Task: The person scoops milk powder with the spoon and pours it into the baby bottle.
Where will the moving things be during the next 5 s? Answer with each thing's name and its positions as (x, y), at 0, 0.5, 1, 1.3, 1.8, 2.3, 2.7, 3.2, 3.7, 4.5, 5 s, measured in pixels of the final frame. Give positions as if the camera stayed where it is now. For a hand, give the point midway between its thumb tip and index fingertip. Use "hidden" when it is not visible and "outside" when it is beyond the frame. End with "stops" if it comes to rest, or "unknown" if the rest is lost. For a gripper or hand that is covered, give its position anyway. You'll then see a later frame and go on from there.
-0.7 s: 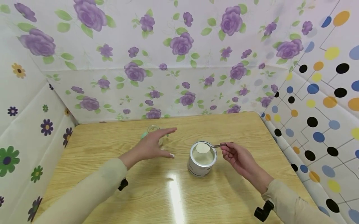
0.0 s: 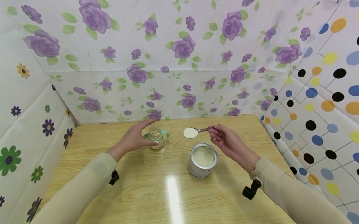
dark brown spoon: (201, 131) (181, 119) (168, 119) (165, 121) (163, 123) (162, 125) (161, 126) (160, 127) (160, 129) stops
right hand: (209, 126) (190, 114) (176, 113) (172, 115) (170, 116) (168, 118) (165, 118) (161, 121) (160, 126) stops

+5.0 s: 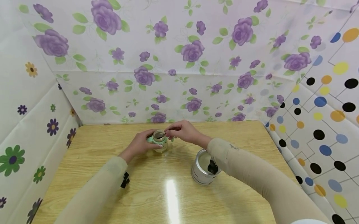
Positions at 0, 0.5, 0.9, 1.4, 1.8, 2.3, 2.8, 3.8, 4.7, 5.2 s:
dark brown spoon: (164, 133) (166, 130) (170, 127) (185, 124) (201, 127) (219, 141) (223, 153) (222, 165) (218, 163) (220, 160)
left hand: (160, 138) (160, 138) (160, 138) (160, 136) (166, 132) (187, 140) (200, 155) (203, 159) stops
right hand: (164, 132) (167, 127) (175, 121) (191, 119) (208, 122) (226, 135) (227, 147) (224, 161) (223, 158) (228, 156)

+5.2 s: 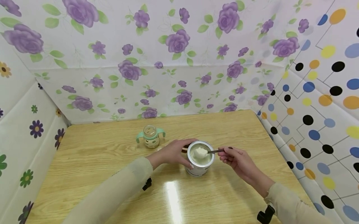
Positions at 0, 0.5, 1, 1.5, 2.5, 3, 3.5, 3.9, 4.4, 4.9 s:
left hand: (194, 153) (195, 153) (195, 153) (195, 153) (194, 153) (195, 153) (195, 153) (194, 153) (192, 151) (173, 138)
right hand: (219, 148) (219, 149) (219, 148) (218, 148) (218, 146) (218, 147) (218, 146) (218, 146) (218, 145) (218, 141)

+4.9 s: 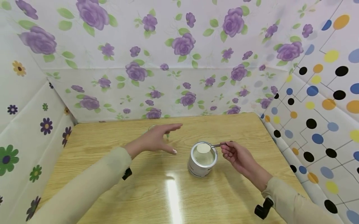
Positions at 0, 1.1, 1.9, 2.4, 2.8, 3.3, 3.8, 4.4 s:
dark brown spoon: (213, 146) (181, 119) (167, 119) (163, 121) (162, 122) (160, 124) (158, 126) (157, 129)
left hand: (177, 138) (154, 130) (155, 132) stops
right hand: (221, 142) (189, 114) (174, 113) (170, 115) (168, 115) (163, 116) (157, 120) (155, 126)

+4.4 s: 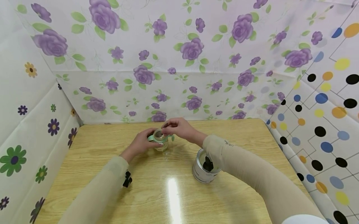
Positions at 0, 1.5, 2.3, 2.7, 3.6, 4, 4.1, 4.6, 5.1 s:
right hand: (161, 129) (161, 128) (162, 127) (163, 123) (166, 121) (167, 121) (167, 121) (164, 129) (166, 130)

